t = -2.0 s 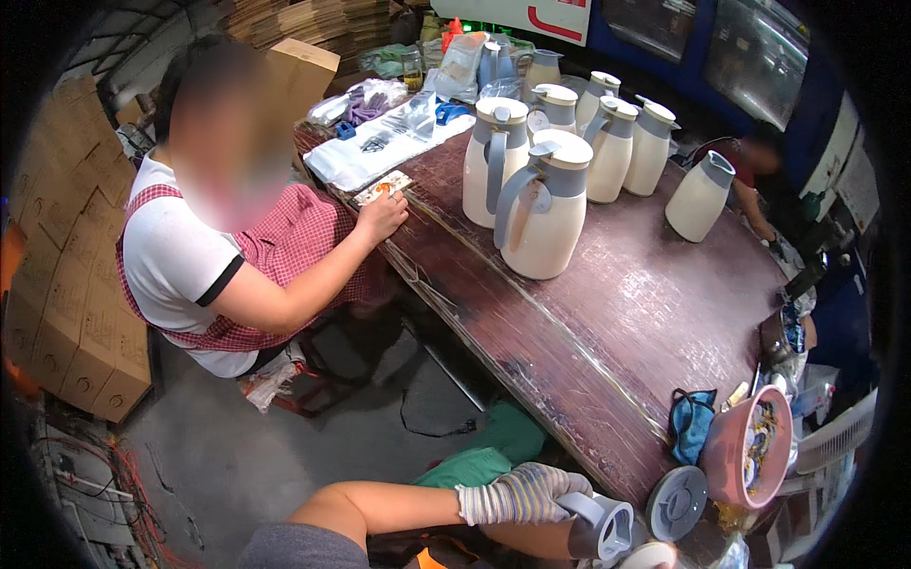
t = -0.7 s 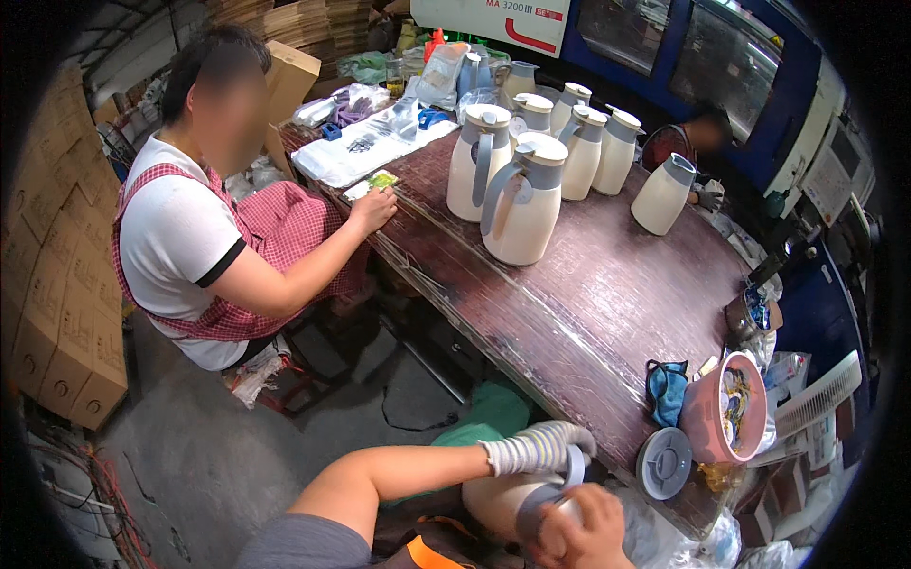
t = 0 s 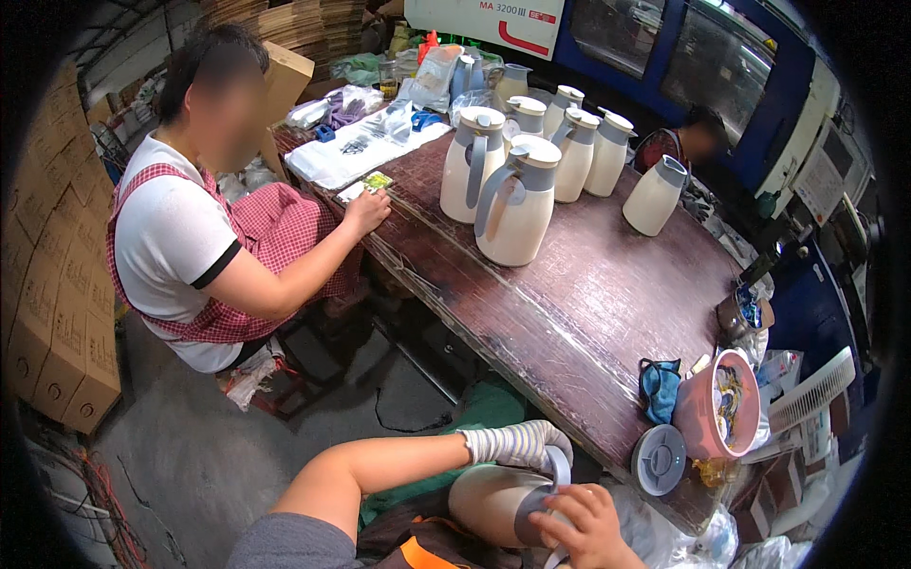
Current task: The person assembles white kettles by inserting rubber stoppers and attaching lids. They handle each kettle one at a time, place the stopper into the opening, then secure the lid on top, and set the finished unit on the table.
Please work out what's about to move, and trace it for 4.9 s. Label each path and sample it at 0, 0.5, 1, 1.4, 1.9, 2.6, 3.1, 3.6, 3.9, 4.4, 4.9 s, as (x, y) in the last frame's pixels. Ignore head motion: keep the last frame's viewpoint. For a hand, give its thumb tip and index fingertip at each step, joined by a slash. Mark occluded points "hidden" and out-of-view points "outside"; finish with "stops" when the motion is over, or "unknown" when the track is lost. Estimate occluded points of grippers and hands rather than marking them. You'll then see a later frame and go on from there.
white kettle with grey handle: (505, 505) (524, 487) (557, 460) (562, 458) (553, 464) (567, 465) (566, 464) (549, 476) (535, 476) (528, 475) (518, 486)
white kettle lid with grey lever: (564, 523) (594, 471) (605, 432) (609, 426) (605, 428) (621, 425) (621, 428) (602, 427) (579, 426) (570, 429) (581, 444)
round blue tag with gold string: hidden hidden hidden (748, 387) (699, 410) (574, 446) (562, 471) (552, 492) (576, 500) (526, 515) (531, 524)
left hand: (550, 477)/(565, 468) (542, 537)/(555, 518) (568, 510)/(573, 507) (579, 498)/(580, 502) (549, 479)/(551, 473) (558, 450)/(564, 435) (568, 487)/(576, 458) (551, 458)/(551, 434) (542, 447)/(536, 418) (532, 451)/(529, 424) (544, 462)/(540, 434)
right hand: outside/(537, 515) (567, 487)/(581, 449) (712, 416)/(715, 407) (746, 395)/(745, 393) (576, 484)/(558, 488) (613, 485)/(618, 461) (575, 472)/(585, 455) (566, 499)/(562, 492) (593, 502)/(588, 496) (541, 517)/(535, 516) (545, 522)/(539, 525)

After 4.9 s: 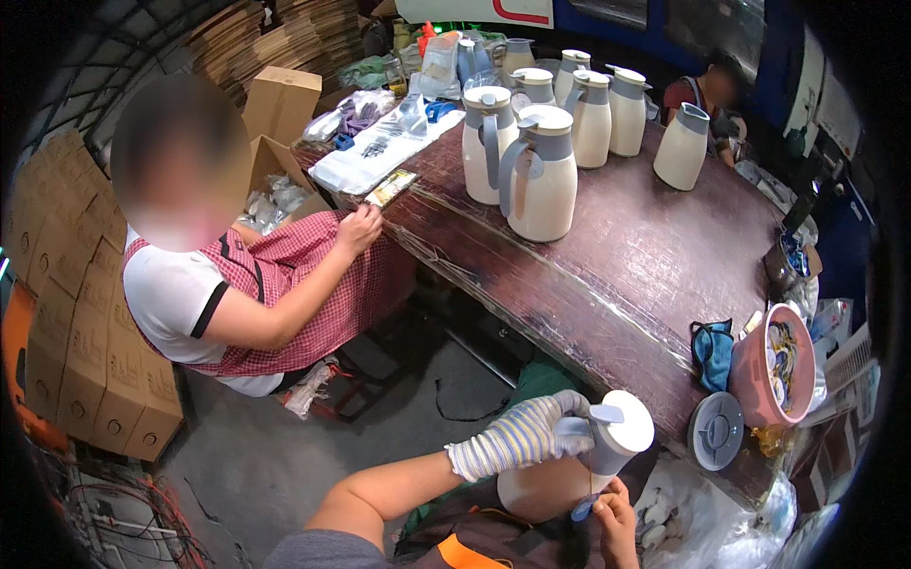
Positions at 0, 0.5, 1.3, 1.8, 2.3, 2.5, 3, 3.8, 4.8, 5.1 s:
white kettle with grey handle: (567, 469) (573, 374) (531, 199) (527, 185) (495, 158) stops
white kettle lid with grey lever: (626, 421) (607, 305) (525, 135) (524, 125) (489, 102) stops
round blue tag with gold string: (582, 508) (578, 372) hidden hidden hidden hidden hidden hidden hidden hidden
left hand: (588, 443)/(585, 413) (560, 355)/(551, 315) (506, 246)/(490, 235) (542, 265)/(543, 236) (518, 234)/(498, 211) (516, 229)/(505, 216) (527, 248)/(520, 247) (600, 289)/(601, 256) (578, 232)/(565, 242) (583, 242)/(576, 249)
right hand: (596, 505)/(590, 508) (585, 502)/(583, 498) (597, 497)/(591, 494) (618, 491)/(607, 488) (621, 490)/(607, 489) (619, 490)/(605, 491) (596, 484)/(596, 485) (605, 379)/(614, 345) unknown

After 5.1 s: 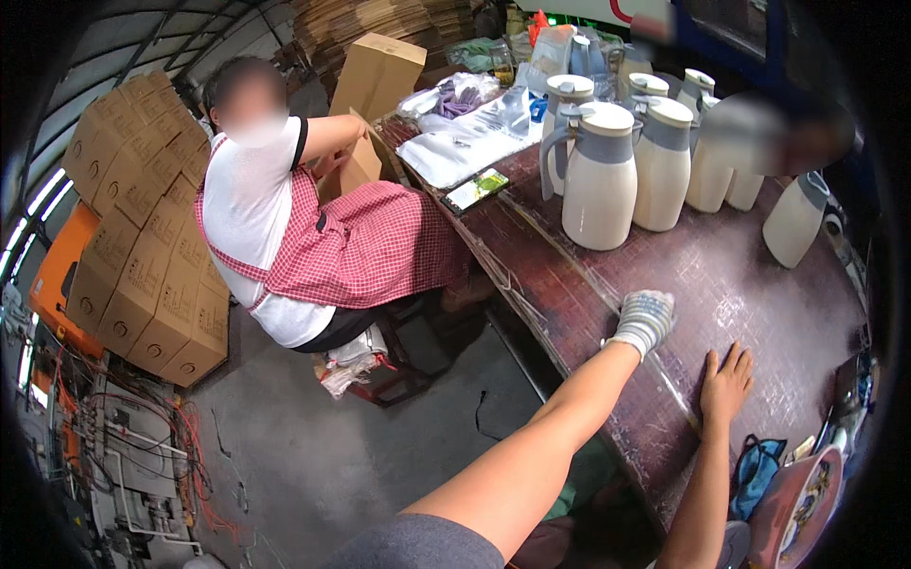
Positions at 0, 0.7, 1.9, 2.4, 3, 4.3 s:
left hand: (674, 307)/(664, 312) (680, 306)/(664, 308) (677, 305)/(663, 308) (677, 305)/(662, 308) (676, 308)/(658, 310) (671, 434)/(672, 424)

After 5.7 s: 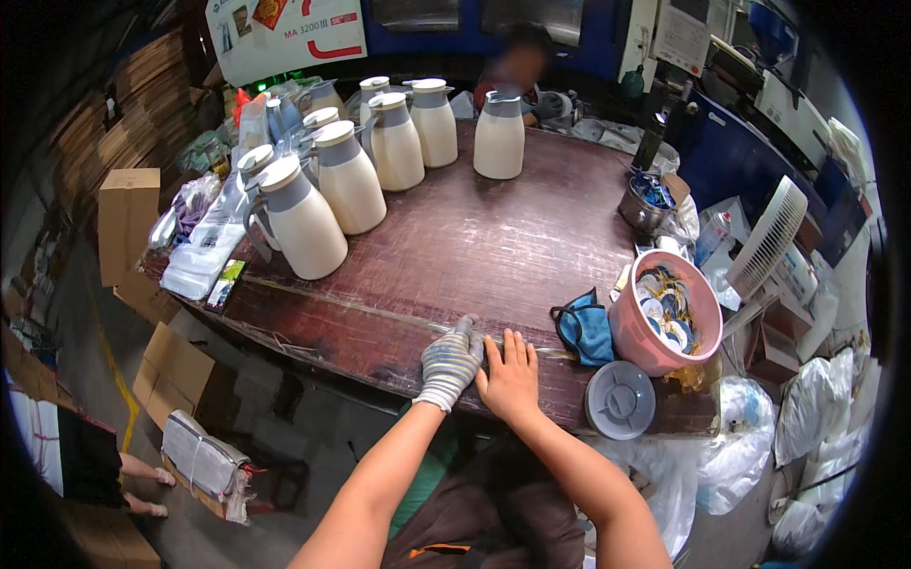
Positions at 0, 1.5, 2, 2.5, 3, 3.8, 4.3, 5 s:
white kettle with grey handle: hidden (547, 178) (548, 219) (504, 431) (512, 486) (526, 468) (528, 490) (478, 513)
white kettle lid with grey lever: hidden hidden hidden hidden hidden hidden (611, 495) (544, 526)
left hand: (478, 335)/(468, 319) (411, 327)/(406, 319) (412, 322)/(408, 319) (444, 360)/(448, 341) (490, 473)/(499, 454) (522, 481)/(520, 458) (523, 509)/(532, 483) (509, 479)/(521, 455)
right hand: (480, 369)/(492, 337) (477, 377)/(485, 340) (548, 199)/(562, 166) (552, 460)/(576, 426) (592, 540)/(596, 538) (571, 490)/(576, 474) (617, 507)/(617, 473) (529, 553)/(523, 512)

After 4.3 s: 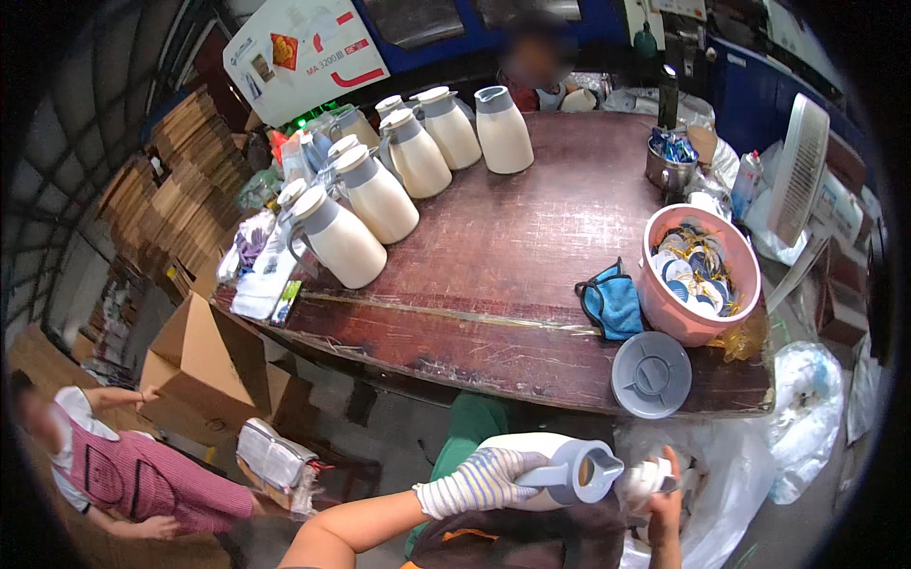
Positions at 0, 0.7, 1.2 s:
white kettle with grey handle: (544, 472) (493, 494) (509, 469)
white kettle lid with grey lever: (645, 481) (542, 509) (613, 428)
left hand: (535, 492)/(549, 465) (520, 460)/(533, 435) (555, 496)/(564, 472)
right hand: (648, 495)/(654, 457) (530, 538)/(520, 492) (601, 430)/(610, 409)

